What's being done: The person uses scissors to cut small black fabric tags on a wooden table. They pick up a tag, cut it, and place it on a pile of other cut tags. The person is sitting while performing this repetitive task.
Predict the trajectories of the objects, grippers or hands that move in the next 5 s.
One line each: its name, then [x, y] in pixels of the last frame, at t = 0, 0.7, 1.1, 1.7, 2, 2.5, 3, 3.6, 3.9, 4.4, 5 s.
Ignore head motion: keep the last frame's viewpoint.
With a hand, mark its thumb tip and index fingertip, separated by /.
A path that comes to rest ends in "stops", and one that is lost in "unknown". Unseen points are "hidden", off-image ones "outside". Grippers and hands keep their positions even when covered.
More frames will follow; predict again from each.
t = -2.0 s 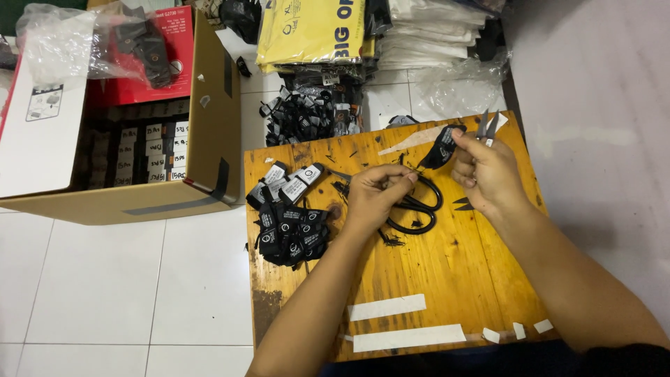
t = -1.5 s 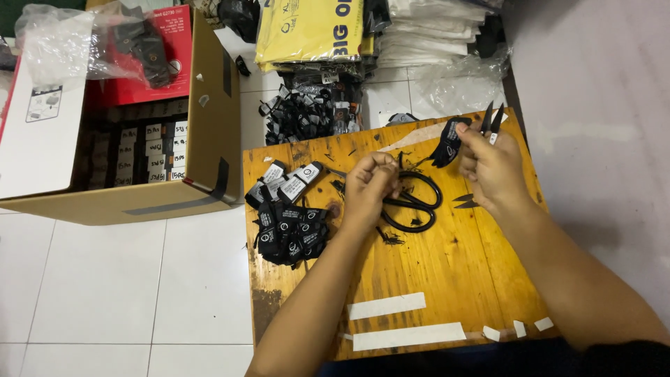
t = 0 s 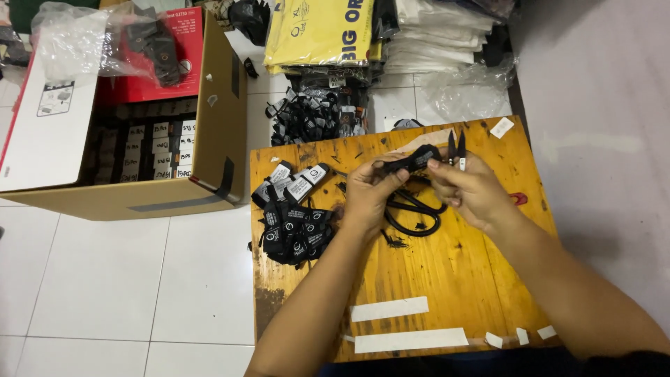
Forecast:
small black thread snips: [456, 155] [463, 168] [472, 154] [446, 174] [444, 175] [442, 176] [442, 174] [459, 162] [535, 181] outside outside
black fabric tag: [410, 161] [431, 198] [427, 192] [425, 188] [427, 191] [427, 193] [427, 191] [421, 173] [488, 208] [575, 370] outside
left hand: [413, 175]/[405, 166] [433, 203]/[412, 169] [430, 202]/[425, 176] [428, 197]/[421, 164] [428, 198]/[421, 161] [427, 197]/[422, 159] [428, 198]/[424, 160] [416, 172]/[393, 139] [399, 174]/[405, 152] [417, 249]/[428, 252] outside/[425, 375]
right hand: [430, 162]/[435, 160] [425, 177]/[424, 168] [439, 161]/[440, 159] [442, 156]/[451, 200] [441, 154]/[451, 201] [440, 156]/[452, 200] [440, 156]/[456, 200] [428, 184]/[438, 173] [489, 194]/[497, 187] outside outside

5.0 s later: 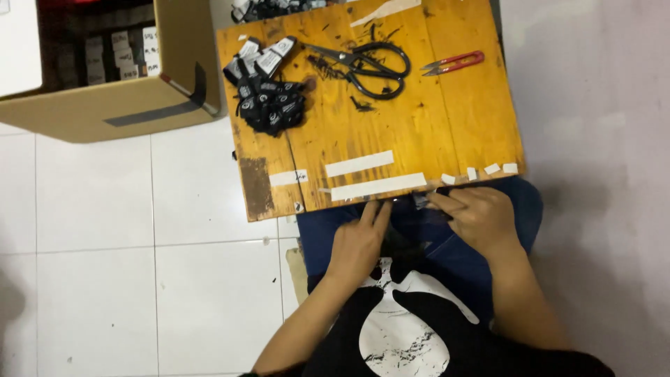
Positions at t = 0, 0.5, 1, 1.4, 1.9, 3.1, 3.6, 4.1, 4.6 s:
small black thread snips: [442, 205] [439, 214] [552, 198] [511, 199] [510, 204] [518, 205] [523, 203] [530, 196] [556, 187]
large black scissors: [364, 67] [364, 67] [364, 67] [364, 67] [364, 67] [399, 64] [449, 9] [444, 18] [444, 18]
pile of black and white fabric tags: [266, 89] [266, 89] [266, 89] [280, 92] [300, 144] [295, 158] stops
left hand: [376, 228]/[389, 203] [380, 228]/[382, 234] [315, 195]/[314, 193] [290, 68]/[264, 34] [326, 135]/[313, 113] [401, 104]/[386, 30] [429, 26]/[439, 2] [369, 218]/[373, 212] [278, 128]/[267, 130]
right hand: [441, 203]/[433, 197] [433, 209]/[427, 200] [541, 187]/[543, 202] [506, 190]/[511, 200] [506, 193]/[510, 209] [517, 195]/[518, 206] [523, 194]/[522, 206] [536, 195]/[529, 192] [575, 191]/[538, 181]

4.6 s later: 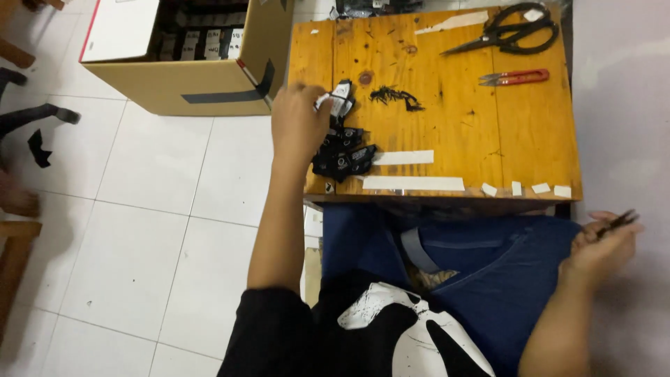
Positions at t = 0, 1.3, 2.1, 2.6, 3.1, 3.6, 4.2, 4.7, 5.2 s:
small black thread snips: [616, 224] [513, 250] [552, 227] [530, 220] [484, 191] [461, 154] [449, 145] [442, 143] [442, 145]
black fabric tag: [327, 105] [458, 251] [460, 217] [458, 221] [434, 183] [430, 146] [423, 141] [419, 143] [418, 144]
left hand: [330, 102]/[319, 102] [448, 259]/[441, 216] [463, 216]/[473, 205] [444, 209]/[448, 187] [447, 188]/[447, 187] [437, 146]/[442, 148] [432, 145]/[438, 144] [429, 141]/[436, 149] [428, 143]/[435, 152]
right hand: [639, 229]/[594, 216] [464, 246]/[484, 231] [505, 215]/[510, 207] [474, 219]/[484, 216] [501, 180]/[465, 196] [473, 148]/[463, 176] [456, 136]/[460, 167] [445, 134]/[451, 166] [444, 134]/[453, 165]

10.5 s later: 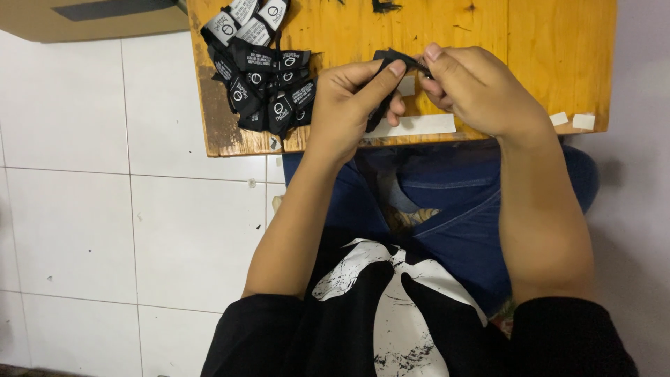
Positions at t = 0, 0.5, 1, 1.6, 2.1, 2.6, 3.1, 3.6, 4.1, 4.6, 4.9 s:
small black thread snips: [422, 69] [422, 68] [421, 68] [421, 68] [421, 68] [421, 69] [420, 69] [421, 68] [421, 68] [420, 69] [429, 55]
right hand: [425, 47]/[438, 98] [425, 47]/[442, 96] [424, 48]/[441, 97] [422, 49]/[441, 97] [423, 49]/[440, 95] [422, 49]/[440, 96] [422, 50]/[442, 96] [421, 51]/[441, 99] [421, 49]/[441, 100] [421, 47]/[441, 99] [436, 37]/[442, 90]

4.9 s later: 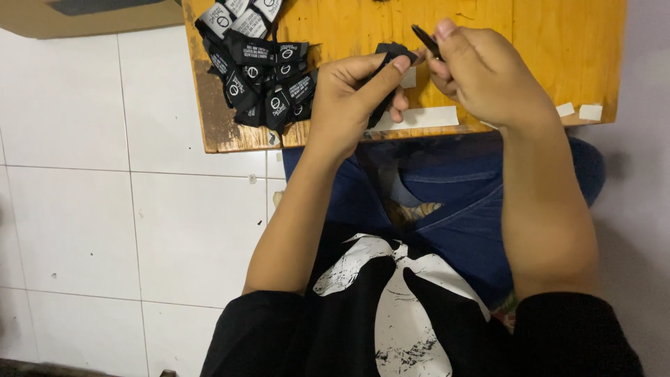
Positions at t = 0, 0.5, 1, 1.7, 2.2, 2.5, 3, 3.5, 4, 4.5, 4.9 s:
small black thread snips: [430, 44] [419, 55] [418, 57] [420, 58] [463, 43] [457, 78] [459, 43] [462, 43] [461, 51] [462, 56] [463, 56]
black fabric tag: [388, 68] [387, 68] [388, 69] [389, 69] [388, 78] [389, 75] [400, 75] [403, 74] [405, 80] stops
left hand: [405, 65]/[416, 72] [404, 65]/[408, 91] [405, 65]/[417, 72] [406, 66]/[415, 78] [380, 49]/[416, 65] [394, 63]/[410, 27] [405, 73]/[389, 3] [409, 68]/[401, 56] [408, 72]/[408, 53] [413, 80]/[414, 69] [415, 83]/[421, 71]
right hand: [437, 25]/[444, 81] [425, 37]/[437, 88] [422, 38]/[440, 92] [423, 38]/[442, 90] [427, 53]/[426, 41] [408, 95]/[412, 83] [412, 67]/[428, 53] [416, 62]/[433, 57] [416, 67]/[433, 68] [421, 75]/[435, 75] [423, 74]/[431, 75]

